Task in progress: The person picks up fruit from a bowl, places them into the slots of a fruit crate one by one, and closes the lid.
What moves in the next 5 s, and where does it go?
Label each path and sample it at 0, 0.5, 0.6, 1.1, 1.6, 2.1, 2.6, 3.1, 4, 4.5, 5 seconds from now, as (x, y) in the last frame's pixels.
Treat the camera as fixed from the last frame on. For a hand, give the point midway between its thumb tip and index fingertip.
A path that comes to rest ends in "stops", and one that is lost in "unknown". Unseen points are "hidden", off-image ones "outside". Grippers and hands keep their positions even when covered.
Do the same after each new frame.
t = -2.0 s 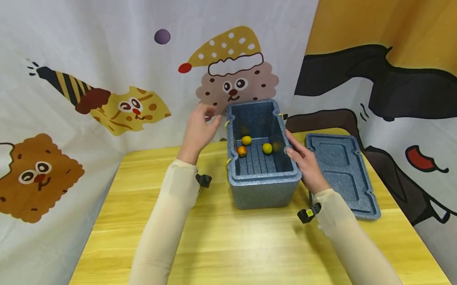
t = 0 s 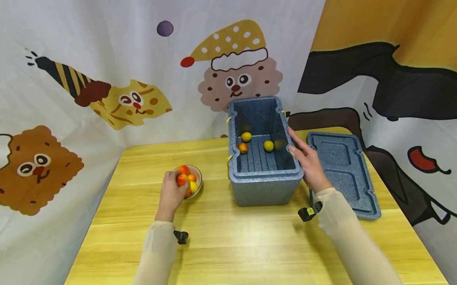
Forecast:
red and yellow peach: (182, 180) (182, 180) (182, 180) (181, 180) (182, 179) (183, 175) (185, 153) (198, 127) (246, 90) (254, 87) (259, 89)
left hand: (185, 178) (184, 178) (184, 179) (185, 179) (185, 180) (185, 175) (188, 152) (202, 125) (252, 89) (259, 86) (264, 88)

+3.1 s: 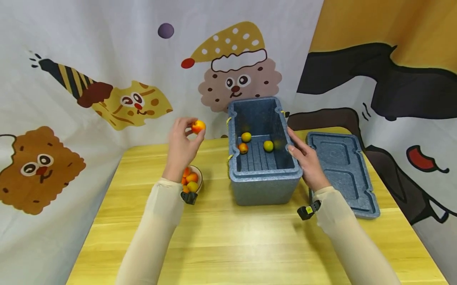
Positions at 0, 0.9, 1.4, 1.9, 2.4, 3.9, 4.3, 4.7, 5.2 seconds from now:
red and yellow peach: (199, 127) (245, 90) (253, 88) (259, 90) (257, 92) (265, 137) stops
left hand: (202, 126) (251, 89) (258, 86) (263, 89) (262, 90) (233, 112) (213, 132) (200, 143) (190, 159)

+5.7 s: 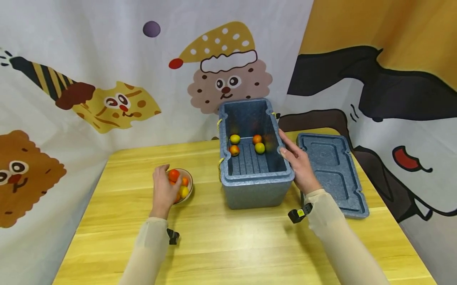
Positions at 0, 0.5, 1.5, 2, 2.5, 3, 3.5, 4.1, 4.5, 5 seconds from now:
red-orange peach: (174, 175) (174, 175) (175, 174) (174, 175) (173, 164) (178, 151) (196, 127) (219, 107) (228, 104) (239, 97)
left hand: (175, 171) (176, 175) (178, 174) (176, 174) (177, 164) (182, 151) (200, 126) (224, 105) (234, 103) (245, 96)

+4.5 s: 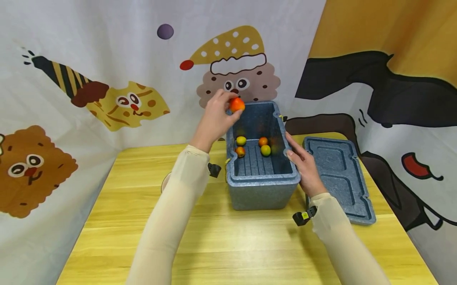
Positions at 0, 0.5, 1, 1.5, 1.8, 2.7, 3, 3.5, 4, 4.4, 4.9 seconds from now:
red-orange peach: (237, 105) (248, 98) (254, 102) (251, 103) (250, 105) hidden hidden hidden hidden hidden hidden
left hand: (242, 104) (253, 98) (258, 101) (255, 102) (254, 99) (250, 100) (244, 101) (225, 116) (211, 132) (195, 150) (186, 168)

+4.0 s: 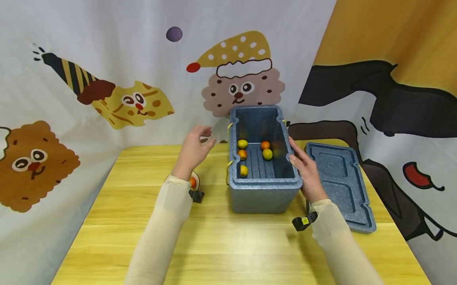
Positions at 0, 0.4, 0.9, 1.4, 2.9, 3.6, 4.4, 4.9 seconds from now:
orange-yellow peach: (179, 194) (179, 194) (179, 194) (179, 194) (181, 194) (180, 179) (209, 133) (241, 107)
left hand: (215, 134) (198, 151) (189, 169) (183, 187) (185, 194) (183, 177) (214, 132) (249, 106)

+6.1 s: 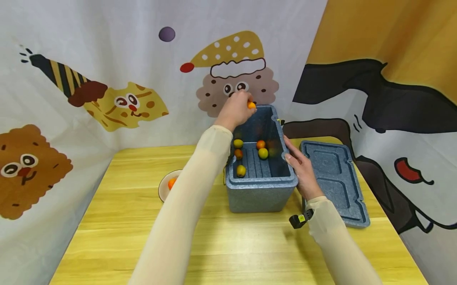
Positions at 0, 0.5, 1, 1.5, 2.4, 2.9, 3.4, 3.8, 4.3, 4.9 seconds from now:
orange-yellow peach: (251, 105) (251, 117) (248, 149) stops
left hand: (256, 106) (256, 105) (255, 103) (249, 109) (197, 149) (184, 177) (178, 189) (178, 195) (180, 196) (182, 196)

